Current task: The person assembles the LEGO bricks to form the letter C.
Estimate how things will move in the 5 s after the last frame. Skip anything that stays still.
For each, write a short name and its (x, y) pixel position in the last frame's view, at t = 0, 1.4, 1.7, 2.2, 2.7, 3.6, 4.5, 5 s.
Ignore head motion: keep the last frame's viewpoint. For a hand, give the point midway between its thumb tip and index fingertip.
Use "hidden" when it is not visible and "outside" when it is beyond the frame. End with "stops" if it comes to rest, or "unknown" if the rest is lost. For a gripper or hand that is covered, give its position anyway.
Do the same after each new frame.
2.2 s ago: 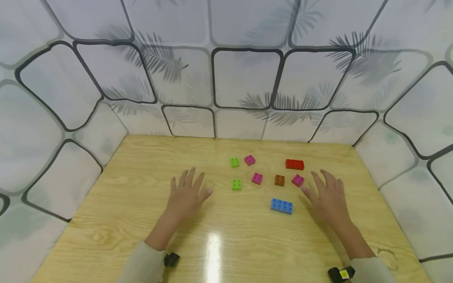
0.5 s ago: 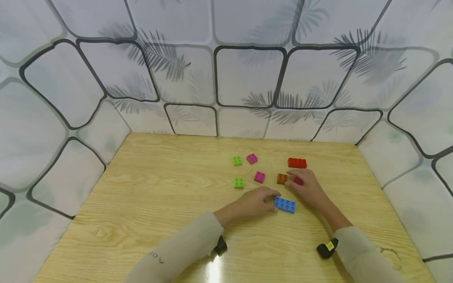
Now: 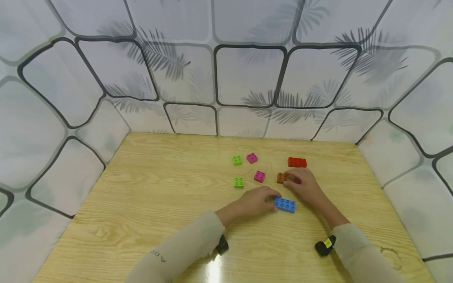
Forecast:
blue 2x4 LEGO brick: (285, 205) (263, 206) (257, 207) (249, 209) (244, 209) stops
brown 2x2 LEGO brick: (282, 178) (276, 188) (272, 193) (264, 201) (257, 207) (253, 206) stops
left hand: (280, 202) (257, 203) (251, 204) (243, 206) (239, 207) stops
right hand: (283, 178) (277, 187) (273, 193) (267, 202) (258, 207) (253, 207) stops

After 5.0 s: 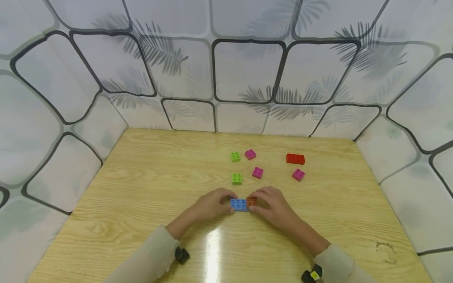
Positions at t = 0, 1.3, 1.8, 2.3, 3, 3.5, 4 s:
lime green 2x2 LEGO brick: (237, 179) (237, 179) (237, 179) (237, 179) (233, 181) (228, 193) (230, 200)
left hand: (236, 204) (236, 188) (238, 177) (239, 177) (235, 180) (232, 193) (233, 200)

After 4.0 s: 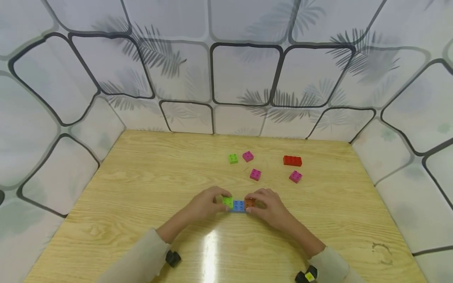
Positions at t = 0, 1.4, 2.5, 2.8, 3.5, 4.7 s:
magenta 2x2 LEGO brick: (256, 175) (256, 175) (256, 175) (256, 175) (256, 174) (225, 186)
left hand: (231, 202) (231, 203) (248, 173) (253, 171) (257, 174) (228, 186)

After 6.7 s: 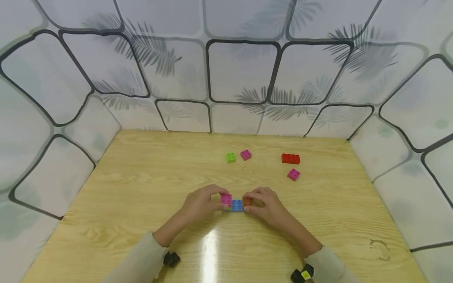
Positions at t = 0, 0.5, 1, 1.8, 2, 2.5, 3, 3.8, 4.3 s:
lime green 2x2 LEGO brick: (231, 157) (231, 157) (231, 157) (231, 157) (231, 157) (231, 157) (231, 157) (230, 160) (227, 166)
left hand: (229, 201) (229, 201) (230, 201) (228, 185) (226, 170) (230, 156) (234, 155) (233, 159) (231, 165)

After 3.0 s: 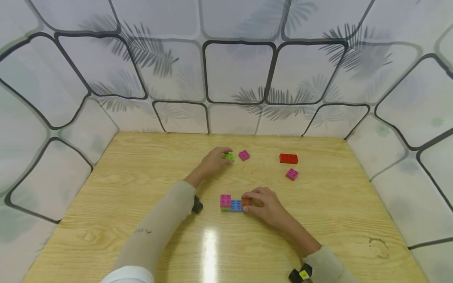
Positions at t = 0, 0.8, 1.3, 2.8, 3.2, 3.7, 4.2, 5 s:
lime green 2x2 LEGO brick: (229, 157) (228, 160) (225, 166) (223, 196) stops
left hand: (232, 156) (231, 160) (229, 166) (228, 197) stops

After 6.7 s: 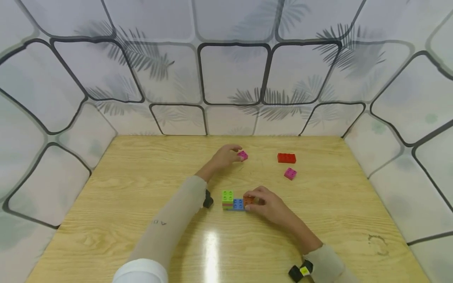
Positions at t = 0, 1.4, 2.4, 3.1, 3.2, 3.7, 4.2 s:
magenta 2x2 LEGO brick: (243, 156) (240, 161) (224, 183) (226, 193) stops
left hand: (243, 153) (242, 159) (227, 183) (228, 193) (229, 193) stops

